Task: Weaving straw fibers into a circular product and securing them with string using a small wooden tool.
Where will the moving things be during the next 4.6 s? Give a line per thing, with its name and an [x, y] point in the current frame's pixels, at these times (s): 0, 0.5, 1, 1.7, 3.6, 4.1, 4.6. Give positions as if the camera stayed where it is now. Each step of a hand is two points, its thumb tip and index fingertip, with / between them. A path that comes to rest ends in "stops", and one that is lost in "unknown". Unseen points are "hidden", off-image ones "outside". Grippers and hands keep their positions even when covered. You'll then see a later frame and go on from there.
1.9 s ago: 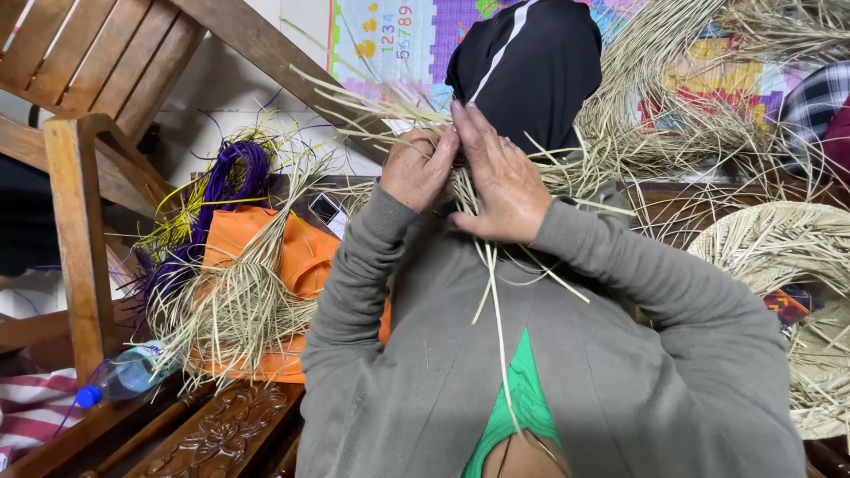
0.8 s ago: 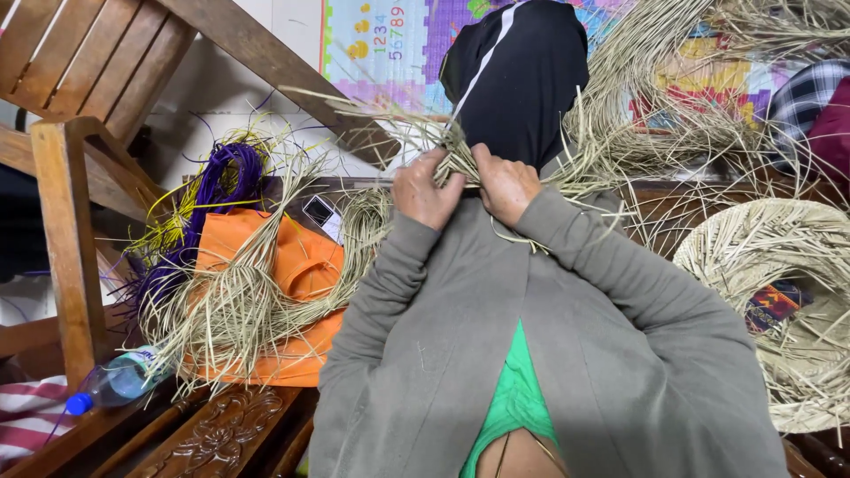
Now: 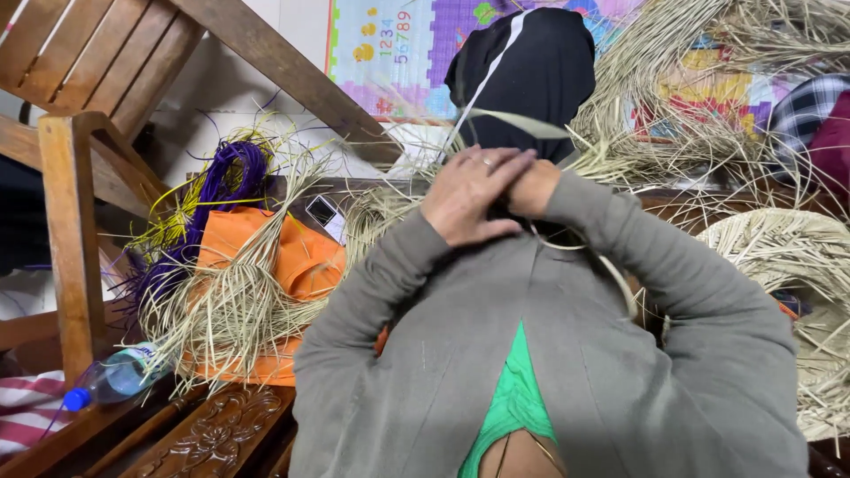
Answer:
long straw bundle: [511, 186] [515, 181] [492, 147] [542, 174] [540, 187] [478, 245] [445, 160]
left hand: [520, 231]/[530, 151] [513, 214]/[518, 127] [451, 166]/[455, 149] [507, 202]/[522, 168] [543, 211]/[554, 200] [528, 219]/[550, 214] [445, 142]/[465, 158]
right hand: [497, 196]/[488, 188] [539, 202]/[533, 201] [715, 98]/[709, 85] [533, 232]/[527, 106] [683, 89]/[669, 124] unknown

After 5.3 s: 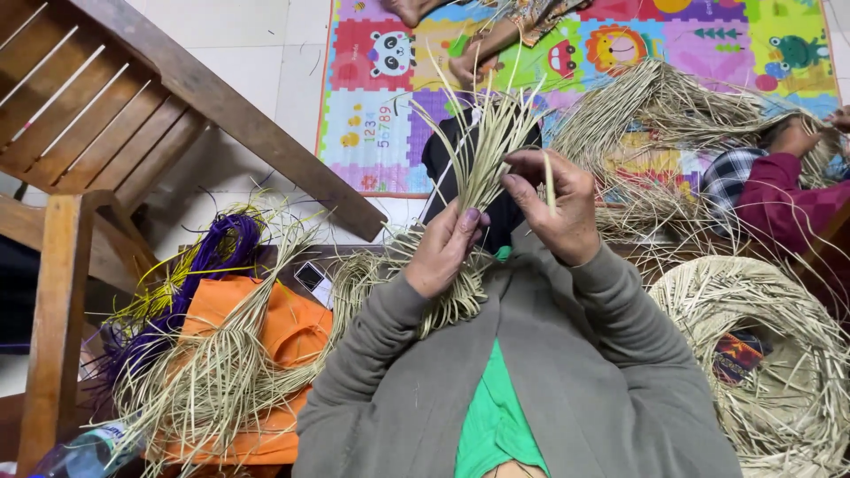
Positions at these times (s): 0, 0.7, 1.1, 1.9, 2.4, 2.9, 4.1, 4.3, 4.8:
long straw bundle: [471, 206] [484, 207] [452, 203] [459, 201] [525, 250] [480, 206] [475, 209] [479, 210] [485, 215]
flat straw tying strip: [549, 179] [529, 212] [571, 251] [567, 222] [497, 135] hidden [522, 223] [491, 243] [485, 252]
left hand: [475, 206]/[490, 218] [485, 218]/[490, 222] [456, 196]/[471, 211] [459, 197]/[475, 211] [524, 248]/[526, 282] [484, 203]/[494, 229] [472, 202]/[495, 205] [472, 203]/[498, 202] [478, 207]/[506, 207]
right hand: [503, 178]/[505, 162] [500, 182]/[503, 180] [524, 236]/[520, 226] [562, 228]/[560, 220] [442, 195]/[439, 190] [500, 221]/[495, 211] [515, 255]/[508, 248] [504, 268]/[499, 261] [494, 274]/[490, 271]

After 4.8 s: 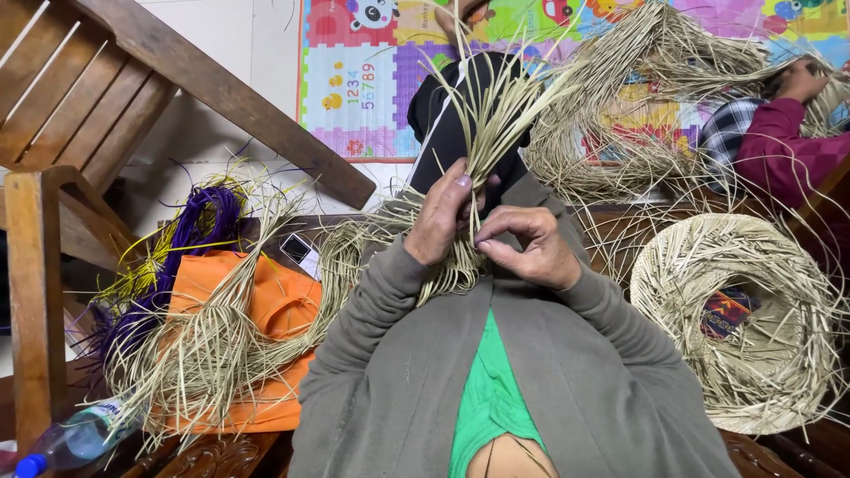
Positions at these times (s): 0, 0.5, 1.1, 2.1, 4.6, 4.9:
long straw bundle: [473, 183] [482, 184] [493, 189] [497, 188] hidden outside
flat straw tying strip: [474, 223] [486, 214] [498, 208] [507, 194] hidden hidden
left hand: [466, 175]/[495, 174] [473, 188]/[493, 191] [487, 193]/[495, 210] [491, 195]/[510, 198] unknown
right hand: [484, 247]/[480, 244] [487, 226]/[489, 216] [495, 214]/[516, 173] [505, 205]/[512, 190] unknown

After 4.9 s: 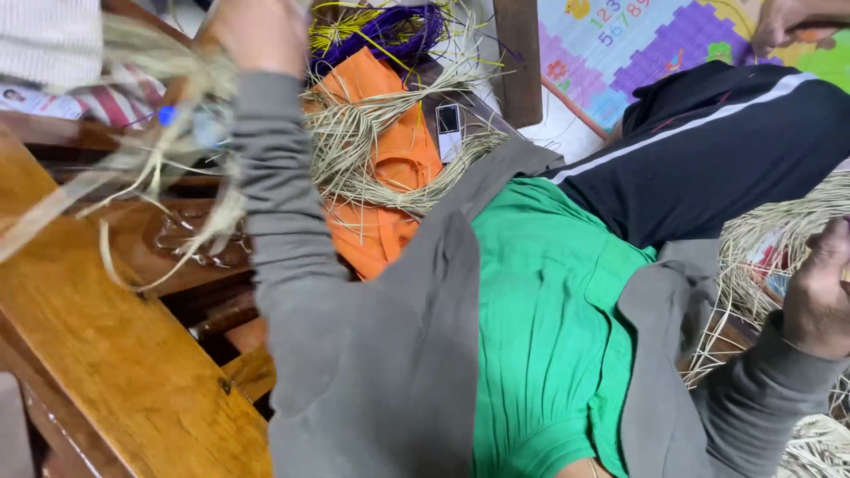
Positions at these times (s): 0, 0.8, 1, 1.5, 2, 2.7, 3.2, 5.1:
long straw bundle: [199, 80] [364, 98] [354, 103] [354, 116] [284, 102] [253, 127] [345, 162] [345, 162]
tied fan-shaped straw bundle: [359, 119] [359, 119] [359, 119] [339, 137] [265, 131] [220, 157] [315, 176] [315, 176]
yellow dyed straw bunch: [348, 27] [348, 27] [348, 27] [348, 27] [348, 27] [348, 27] [348, 27] [391, 49]
left hand: [293, 12]/[264, 5] [391, 97]/[378, 86] [370, 95]/[358, 90] [394, 106]/[389, 68] [325, 57]/[329, 63] [310, 96]/[315, 76] [405, 93]/[395, 69] [440, 66]/[429, 31]
right hand: [846, 227]/[814, 236] [451, 271]/[442, 266] [525, 191]/[512, 179] [598, 284]/[610, 298] [608, 262]/[623, 278] [598, 255]/[613, 272] [681, 226]/[686, 232] [829, 280]/[826, 280]

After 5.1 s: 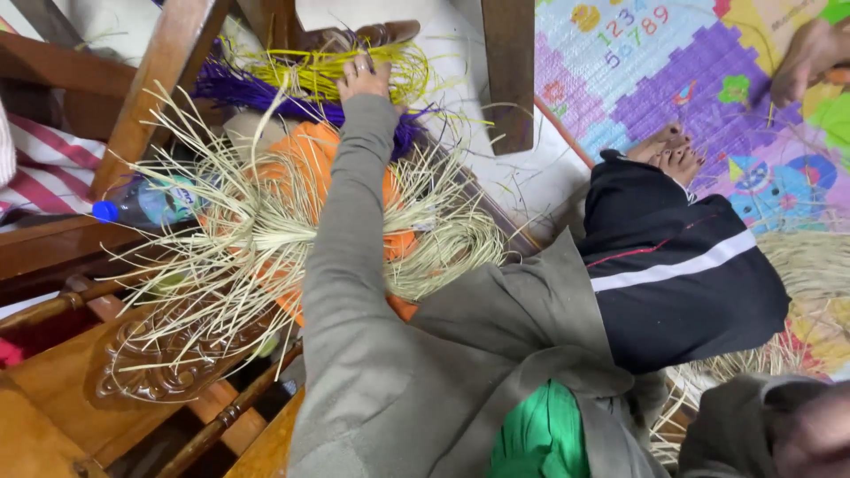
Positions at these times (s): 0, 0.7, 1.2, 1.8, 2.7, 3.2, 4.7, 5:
long straw bundle: [303, 236] [303, 236] [303, 236] [303, 236] [266, 217] [248, 212] outside outside
tied fan-shaped straw bundle: [279, 242] [279, 242] [279, 242] [279, 242] [250, 224] [234, 218] outside outside
curved hank of straw: [452, 252] [452, 252] [452, 252] [452, 252] [452, 252] [452, 252] [454, 277] [428, 321]
yellow dyed straw bunch: [343, 72] [288, 80] [289, 76] [178, 276] stops
left hand: [401, 106]/[384, 61] [355, 97]/[340, 88] [361, 91]/[345, 83] [381, 122]/[340, 52] [361, 210]/[340, 143] [297, 179]/[294, 165] [439, 339]/[447, 264] [430, 367]/[435, 289]
right hand: [835, 417]/[831, 416] [626, 187]/[628, 182] [590, 191]/[590, 184] [587, 178]/[587, 171] [574, 199]/[574, 184] [593, 237]/[599, 220] [511, 353]/[532, 317] [439, 411]/[458, 368]

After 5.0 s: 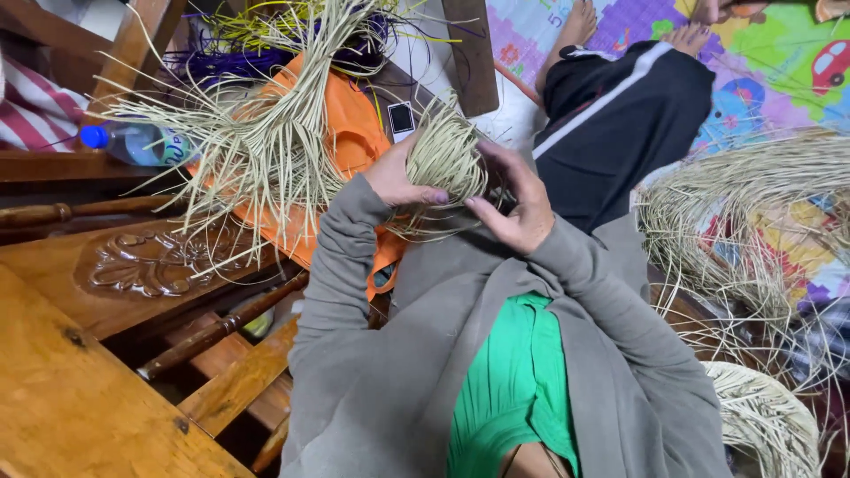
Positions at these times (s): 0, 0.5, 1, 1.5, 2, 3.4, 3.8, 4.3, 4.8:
curved hank of straw: [445, 162] [440, 158] [452, 154] [467, 166] [485, 170] [484, 180] [481, 181] stops
left hand: [449, 206]/[448, 138] [434, 192]/[434, 125] [432, 158]/[441, 127] [446, 153]/[463, 138] [459, 153]/[475, 121] [465, 166]/[478, 159] [479, 191]/[485, 161] [491, 218]/[493, 158] [492, 216]/[492, 161]
right hand: [466, 200]/[481, 142] [482, 180]/[483, 160] [507, 164]/[517, 140] [494, 217]/[482, 179] [528, 201]/[536, 144] [520, 175]/[524, 155] [523, 178]/[527, 169] [526, 177]/[529, 168] [528, 180]/[515, 169]

